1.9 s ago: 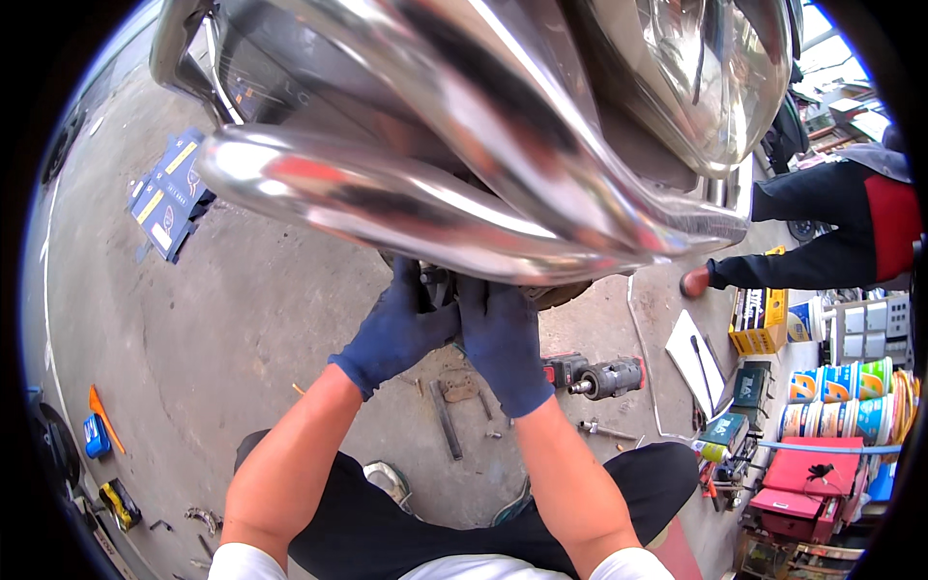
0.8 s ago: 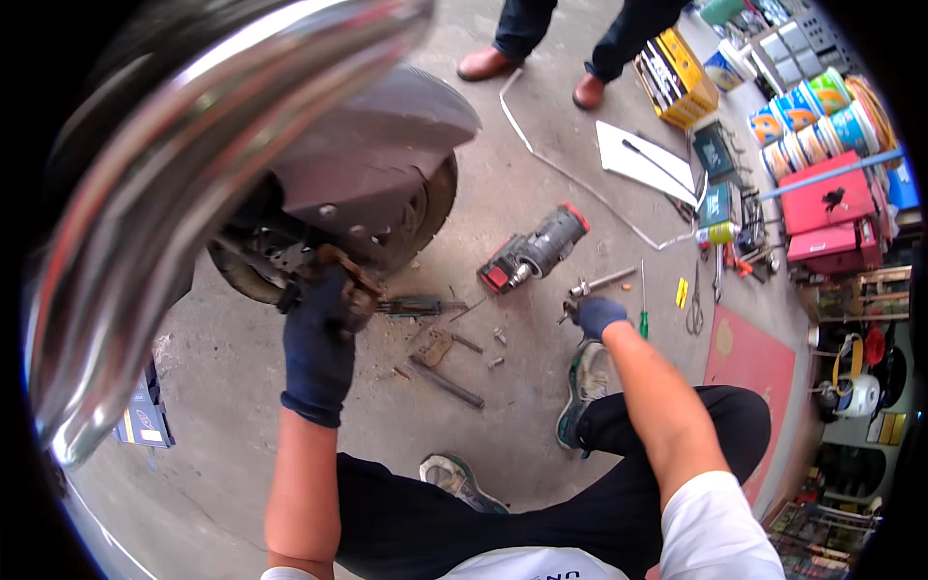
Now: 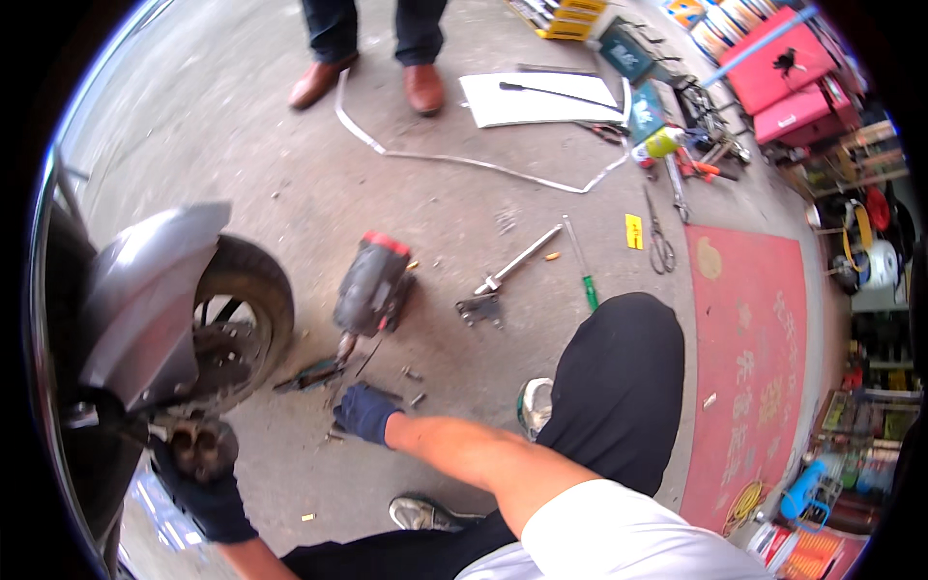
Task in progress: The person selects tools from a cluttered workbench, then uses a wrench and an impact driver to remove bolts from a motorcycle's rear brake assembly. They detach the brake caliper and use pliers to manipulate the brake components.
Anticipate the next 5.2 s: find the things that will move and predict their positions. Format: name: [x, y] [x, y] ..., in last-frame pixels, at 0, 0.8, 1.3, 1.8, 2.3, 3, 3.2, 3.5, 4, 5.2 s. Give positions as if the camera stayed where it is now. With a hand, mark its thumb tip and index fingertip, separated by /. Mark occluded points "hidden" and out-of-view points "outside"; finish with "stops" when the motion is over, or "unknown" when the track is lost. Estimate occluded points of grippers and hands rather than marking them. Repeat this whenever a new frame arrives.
twin-piston brake caliper: [200, 447] [185, 435] [200, 430] [217, 404] [179, 436] stops
rusty brake pad: hidden hidden hidden [380, 411] [404, 366] [445, 293] [515, 215] [501, 204] [483, 210] hidden
rusty brake pad: hidden hidden hidden hidden hidden [398, 366] [410, 349] [423, 360] [431, 352] hidden
left hand: [185, 441]/[159, 424] [199, 445]/[170, 404] [231, 430]/[170, 420] [202, 412]/[194, 384] [383, 444]/[398, 420] [383, 390]/[395, 334] [409, 366]/[410, 326] [431, 378]/[424, 332] [459, 372]/[424, 327] [396, 446]/[407, 427]
right hand: [345, 423]/[349, 415] [382, 385]/[386, 376] [367, 413]/[369, 400] [391, 403]/[410, 395] [403, 416]/[397, 388] [441, 287]/[431, 283] [518, 216]/[484, 225] [528, 198]/[487, 214] [516, 199]/[485, 205] [417, 447]/[410, 449]

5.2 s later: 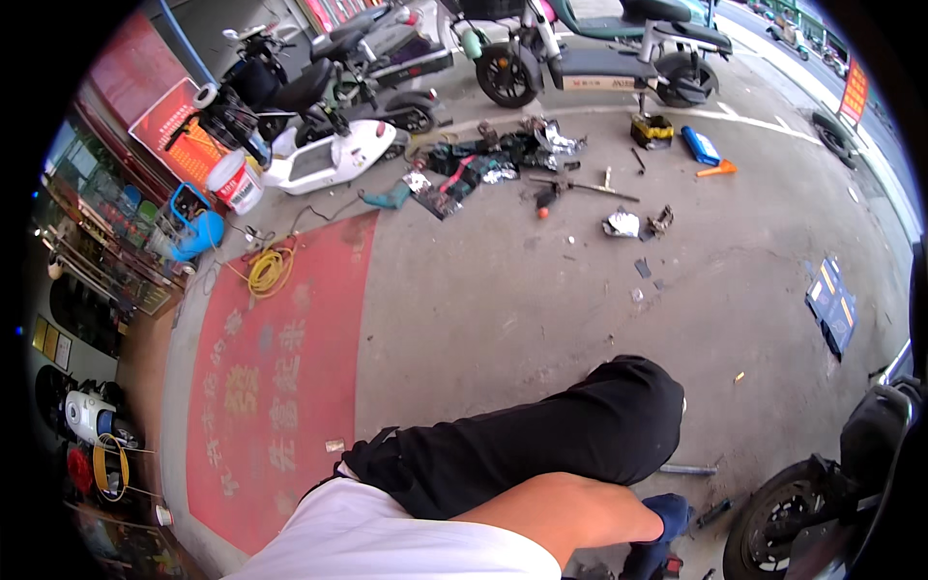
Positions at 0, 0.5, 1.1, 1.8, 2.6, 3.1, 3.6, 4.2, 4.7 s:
rusty brake pad: hidden outside hidden hidden hidden outside [779, 526] [792, 506] hidden
curved steel tire lever: hidden hidden hidden hidden hidden outside [759, 567] [785, 538] [759, 568]
flat steel tire lever: outside outside outside outside outside outside [757, 566] [785, 539] [753, 579]
left hand: [693, 513]/[677, 516] [710, 579]/outside outside outside outside outside [794, 525]/[783, 535] [795, 506]/[797, 514] [819, 474]/[824, 465]
right hand: [677, 510]/[678, 499] [626, 577]/[620, 572] [660, 565]/[656, 570] outside outside outside [765, 538]/[755, 543] [787, 517]/[786, 513] [762, 548]/[759, 549]

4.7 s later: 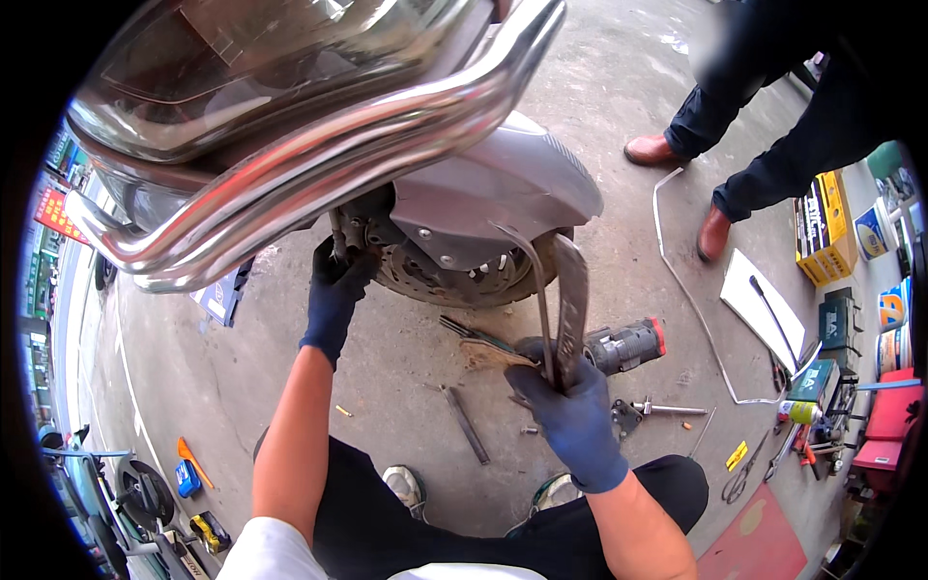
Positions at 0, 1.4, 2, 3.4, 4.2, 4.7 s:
twin-piston brake caliper: [347, 239] [441, 293] [438, 286] [439, 278] stops
curved steel tire lever: [547, 333] [490, 326] [485, 298] [503, 387] [423, 391] [428, 371]
flat steel tire lever: [570, 341] [410, 323] [412, 298] [461, 383] [384, 355] [449, 362]
left hand: [369, 258]/[357, 243] [396, 264]/[431, 247] [412, 259]/[462, 262] [433, 256]/[454, 252] [429, 291]/[455, 292] [411, 383]/[433, 378]
right hand: [517, 371]/[519, 360] [453, 316]/[462, 306] [456, 320]/[480, 293] [486, 419]/[486, 405] [414, 380]/[415, 391] [433, 366]/[426, 383]

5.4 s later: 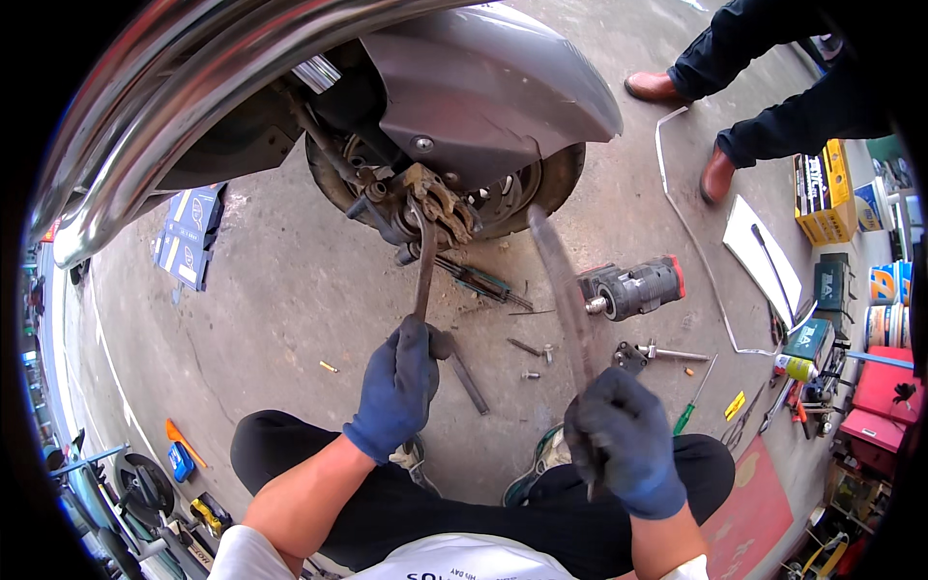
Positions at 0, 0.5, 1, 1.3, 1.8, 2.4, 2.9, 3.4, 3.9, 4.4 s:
curved steel tire lever: [419, 319] [424, 313] [435, 313] [445, 315] [432, 311] [445, 306] [443, 307] [443, 314] [435, 333] [445, 328]
flat steel tire lever: [580, 348] [510, 364] [502, 353] [485, 349] [495, 341] [494, 340] [485, 342] [477, 345] [482, 347] [488, 350]
left hand: [408, 318]/[440, 349] [416, 318]/[443, 349] [429, 324]/[449, 354] [440, 322]/[465, 365] [428, 304]/[449, 347] [441, 303]/[460, 358] [443, 306]/[459, 361] [439, 308]/[464, 361] [448, 326]/[459, 361] [459, 326]/[466, 310]
right hand: [594, 411]/[584, 410] [522, 401]/[516, 361] [507, 384]/[510, 345] [486, 380]/[493, 346] [502, 349]/[496, 325] [512, 341]/[486, 339] [500, 347]/[476, 360] [491, 333]/[466, 359] [494, 337]/[470, 362] [507, 384]/[445, 399]

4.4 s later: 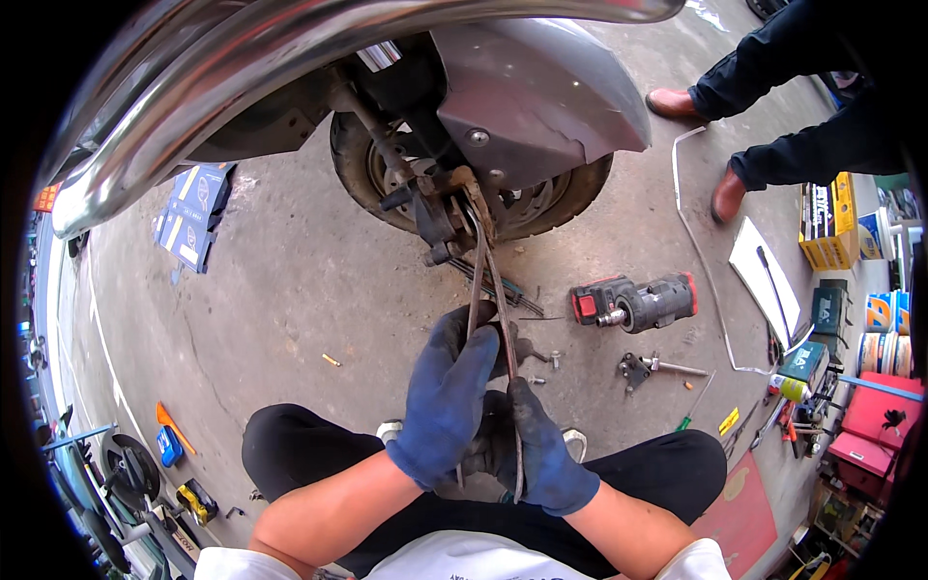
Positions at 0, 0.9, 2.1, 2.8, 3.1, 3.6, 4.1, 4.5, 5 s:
curved steel tire lever: [470, 331] [466, 335] [458, 340] [476, 344] [480, 343] [466, 345] [443, 341] [459, 349] [459, 346]
flat steel tire lever: [510, 355] [483, 335] [505, 346] [496, 342] [493, 341] [489, 338] [481, 332] [470, 341] [458, 350]
left hand: [487, 331]/[489, 314] [481, 357]/[468, 361] [480, 375]/[466, 430] [476, 361]/[484, 384] [484, 360]/[491, 385] [476, 354]/[479, 384] [463, 343]/[453, 391] [472, 355]/[455, 402] [488, 372]/[454, 406]
right hand: [527, 390]/[465, 403] [461, 406]/[442, 400] [459, 412]/[464, 399] [465, 382]/[459, 380] [465, 384]/[458, 384] [458, 383]/[455, 378] [470, 363]/[438, 376] [457, 375]/[430, 371] [449, 381]/[429, 381]

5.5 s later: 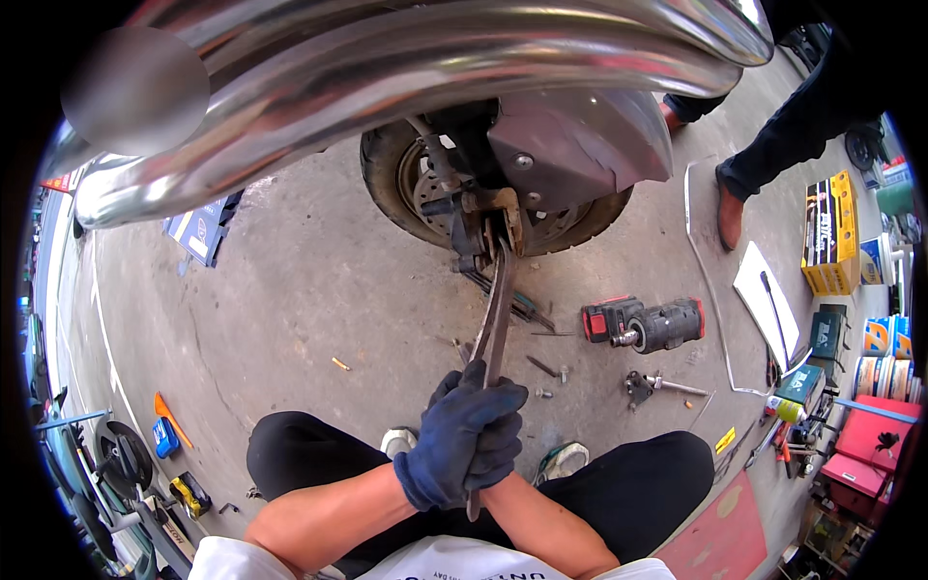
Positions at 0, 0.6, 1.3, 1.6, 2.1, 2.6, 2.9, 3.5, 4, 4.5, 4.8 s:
curved steel tire lever: [493, 365] [461, 360] [470, 358] [450, 357] [464, 354] [459, 354] [474, 357] [451, 375] [414, 400] [422, 390] [454, 398]
flat steel tire lever: [477, 355] [480, 347] [461, 350] [454, 351] [484, 345] [490, 349] [486, 344] [486, 347] [476, 350] [464, 349] [450, 350]
left hand: [518, 388]/[492, 417] [474, 364]/[450, 402] [480, 366]/[466, 400] [467, 376]/[444, 408] [483, 353]/[488, 387] [477, 348]/[482, 388] [484, 357]/[487, 397] [436, 350]/[471, 406] [416, 422]/[404, 363] [445, 411]/[409, 339] [493, 385]/[444, 319]
right hand: [470, 392]/[448, 401] [485, 366]/[454, 402] [438, 382]/[422, 380] [421, 405]/[416, 399] [455, 378]/[450, 378] [484, 361]/[456, 381] [447, 387]/[449, 372] [476, 362]/[455, 384] [473, 360]/[459, 401] [459, 361]/[439, 401] [450, 363]/[425, 398]

